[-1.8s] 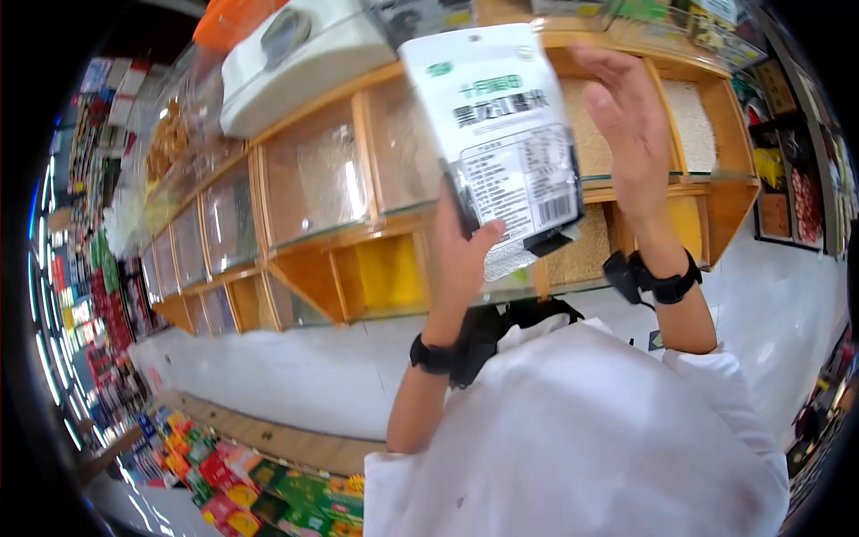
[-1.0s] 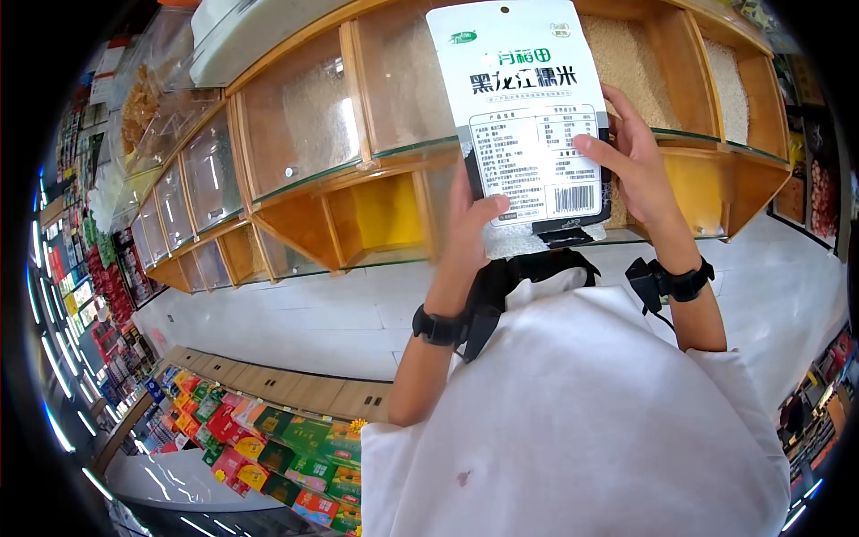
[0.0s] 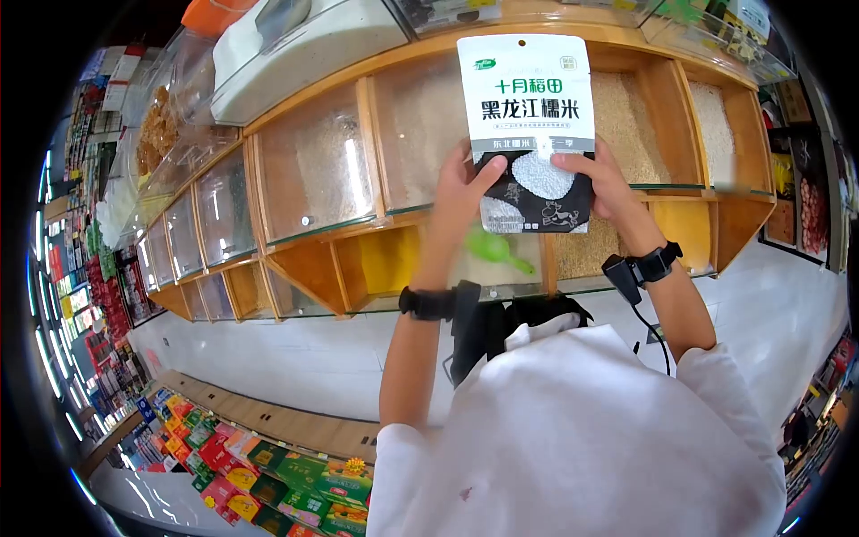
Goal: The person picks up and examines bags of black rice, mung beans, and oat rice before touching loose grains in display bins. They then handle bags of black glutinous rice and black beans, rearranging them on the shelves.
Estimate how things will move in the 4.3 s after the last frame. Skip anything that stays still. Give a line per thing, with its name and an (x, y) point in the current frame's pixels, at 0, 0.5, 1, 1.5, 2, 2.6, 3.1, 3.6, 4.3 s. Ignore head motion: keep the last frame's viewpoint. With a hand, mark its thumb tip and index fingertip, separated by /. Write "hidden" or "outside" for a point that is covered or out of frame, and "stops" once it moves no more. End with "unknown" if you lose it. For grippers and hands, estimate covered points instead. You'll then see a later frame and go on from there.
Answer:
white and black glutinous rice bag: hidden hidden outside outside outside hidden (598, 192) (407, 181) (384, 180)
white and black glutinous rice bag: hidden hidden outside outside outside hidden (641, 247) (505, 139) (509, 115)
left hand: (502, 155)/(496, 134) (504, 153)/(485, 126) (549, 172)/(537, 117) (546, 169)/(531, 117) (545, 166)/(530, 113) (502, 124)/(480, 47) (563, 257)/(567, 174) (401, 240)/(382, 202) (369, 242)/(355, 208)
right hand: (554, 152)/(547, 127) (543, 128)/(544, 105) (560, 106)/(566, 85) unknown

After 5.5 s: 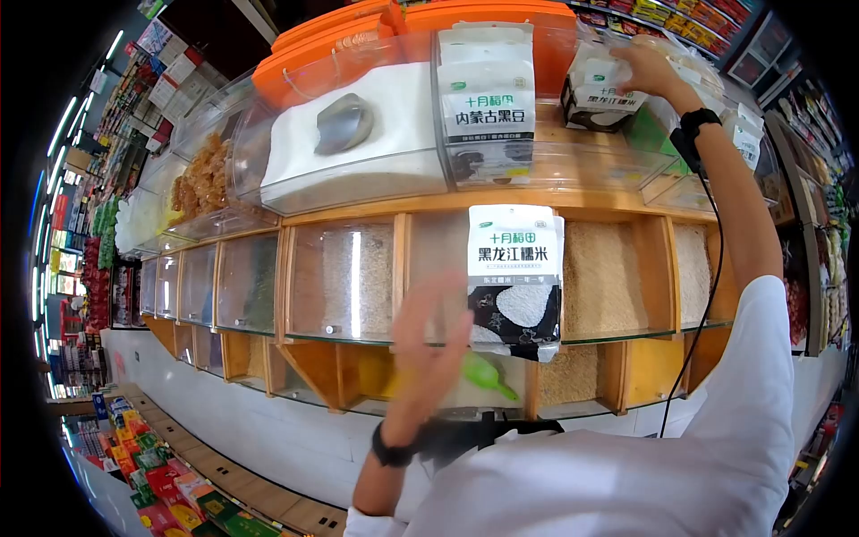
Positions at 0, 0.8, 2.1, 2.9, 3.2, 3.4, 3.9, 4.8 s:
white and black glutinous rice bag: (601, 91) (677, 117) (511, 398) (555, 365) (564, 334) (548, 342) (536, 305) (520, 287)
white and black glutinous rice bag: hidden (621, 77) (441, 339) (433, 357) (396, 354) (396, 353) (398, 323) (427, 293)
right hand: (623, 82)/(611, 48) (705, 50)/(703, 35) (544, 346)/(590, 281) (573, 383)/(574, 359) (576, 354)/(597, 316) (563, 363)/(588, 322) (551, 320)/(574, 271) (538, 298)/(567, 263)

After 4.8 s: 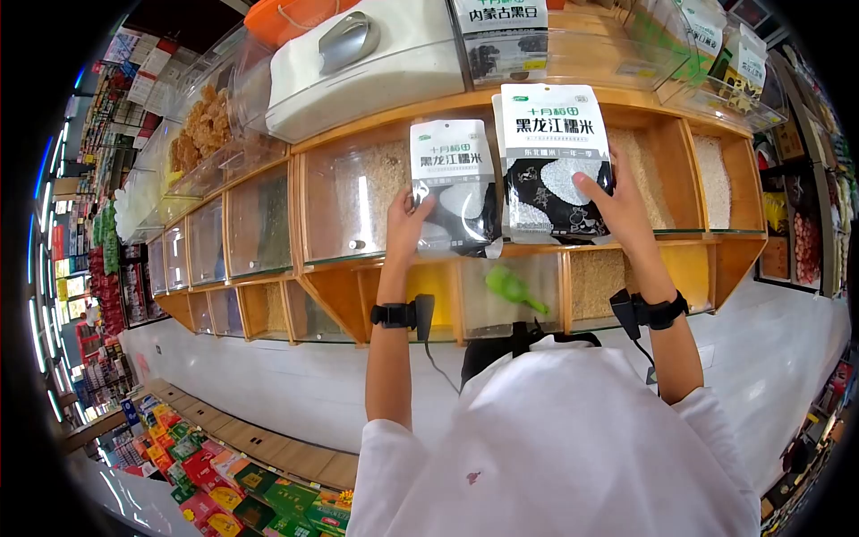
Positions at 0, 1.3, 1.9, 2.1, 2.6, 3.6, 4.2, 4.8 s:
white and black glutinous rice bag: hidden hidden (578, 83) (581, 89) (614, 62) hidden hidden hidden
white and black glutinous rice bag: (556, 165) (557, 150) (582, 171) (583, 180) (607, 153) (629, 15) (603, 16) (599, 10)
white and black glutinous rice bag: (455, 189) hidden (578, 121) (581, 128) (609, 93) hidden hidden hidden
left hand: (431, 193)/(426, 181) (544, 165)/(519, 137) (569, 182)/(481, 100) (564, 205)/(498, 110) (586, 193)/(547, 82) (619, 9)/outside outside (506, 135)/(497, 126)
right hand: (578, 170)/(600, 140) (579, 165)/(597, 141) (604, 202)/(628, 122) (610, 203)/(637, 115) (633, 188)/(624, 110) (643, 8)/outside outside (612, 164)/(618, 153)

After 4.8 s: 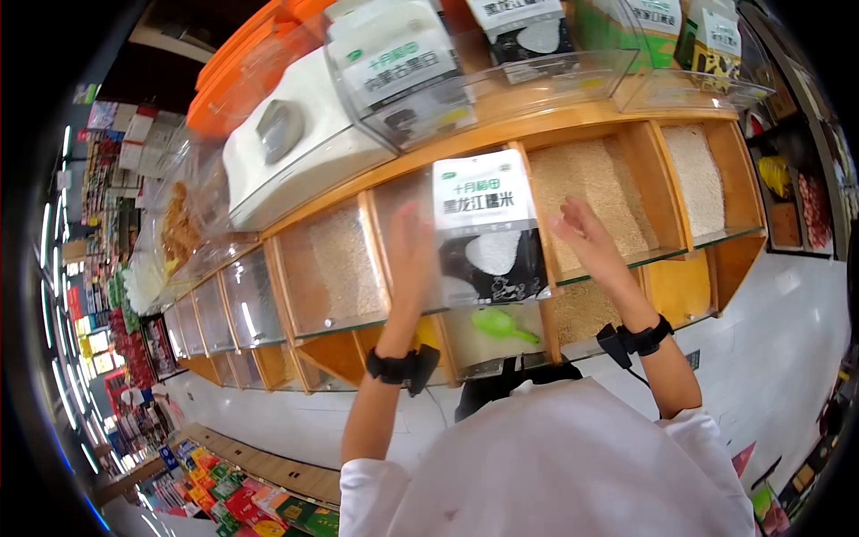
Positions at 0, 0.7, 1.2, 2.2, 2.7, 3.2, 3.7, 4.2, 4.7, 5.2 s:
white and black glutinous rice bag: hidden hidden hidden (516, 274) (531, 314) (556, 256) (541, 109) (516, 10) (516, 15) (530, 12)
white and black glutinous rice bag: (489, 228) (496, 234) (492, 236) (515, 314) (541, 338) (586, 289) outside (561, 10) (544, 23) (562, 35)
white and black glutinous rice bag: (521, 27) (521, 27) (521, 27) (521, 27) (521, 27) (521, 27) (521, 27) (521, 27) (521, 27) outside
left hand: (426, 216)/(421, 202) (477, 243)/(474, 227) (476, 248)/(454, 221) (504, 345)/(477, 287) (517, 369)/(492, 309) (545, 334)/(479, 256) (473, 272)/(444, 236) unknown
right hand: (553, 216)/(567, 192) (511, 243)/(514, 223) (513, 256)/(538, 221) (563, 312)/(576, 238) (565, 345)/(570, 318) (649, 254)/(657, 265) unknown

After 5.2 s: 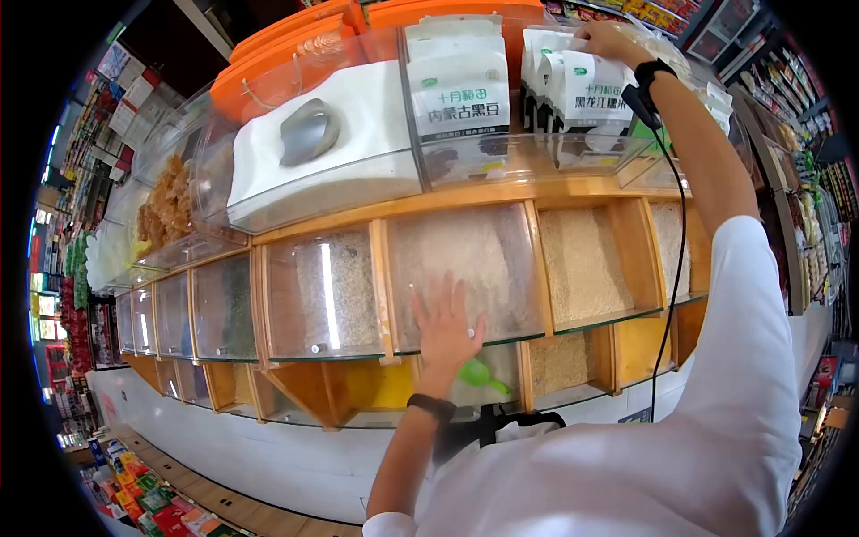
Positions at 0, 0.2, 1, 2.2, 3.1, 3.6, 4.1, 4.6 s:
white and black glutinous rice bag: (550, 64) (577, 57) (564, 61) hidden hidden (566, 74) stops
white black-bean bag: (460, 121) (460, 121) (460, 121) (470, 125) (583, 222) (538, 356) (479, 326) (490, 322)
white black-bean bag: hidden hidden hidden (451, 72) (460, 188) (469, 360) (446, 347) (432, 338)
left hand: (481, 314)/(460, 279) (480, 318)/(459, 282) (473, 317)/(460, 288) (471, 318)/(459, 289) (469, 396)/(384, 276) (520, 414)/(489, 351) (474, 377)/(457, 346) (451, 355)/(432, 332)
right hand: (578, 46)/(579, 37) (603, 42)/(600, 29) (581, 39)/(575, 24) (452, 88)/(450, 50) (647, 139)/(611, 6) (515, 342)/(507, 307) (505, 380)/(519, 343) (521, 344)/(541, 326)

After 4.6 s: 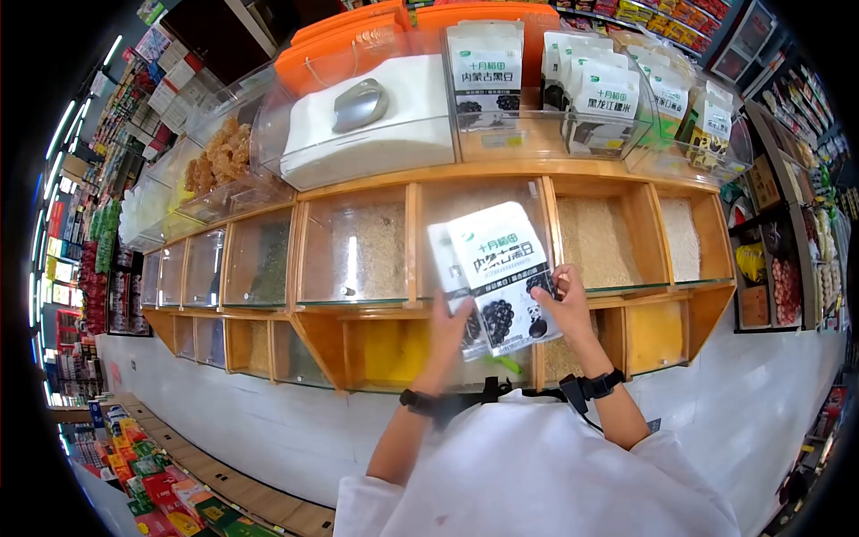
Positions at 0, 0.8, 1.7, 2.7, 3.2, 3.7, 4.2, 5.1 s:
white black-bean bag: (507, 277) (526, 258) (524, 258) (522, 254) (523, 255) (522, 255) (528, 253) (521, 256)
white black-bean bag: (454, 282) (453, 266) stops
left hand: (470, 297)/(454, 279) (445, 273)/(422, 247) (483, 281)/(464, 239) (478, 265)/(462, 232) (477, 265)/(462, 232) (477, 265)/(462, 232) (505, 299)/(502, 255) (477, 268)/(457, 234)
right hand: (534, 287)/(553, 273) (545, 275)/(551, 253) (499, 270)/(511, 238) (499, 256)/(513, 226) (498, 256)/(513, 227) (499, 257)/(514, 227) (458, 274)/(459, 237) (520, 249)/(525, 218)

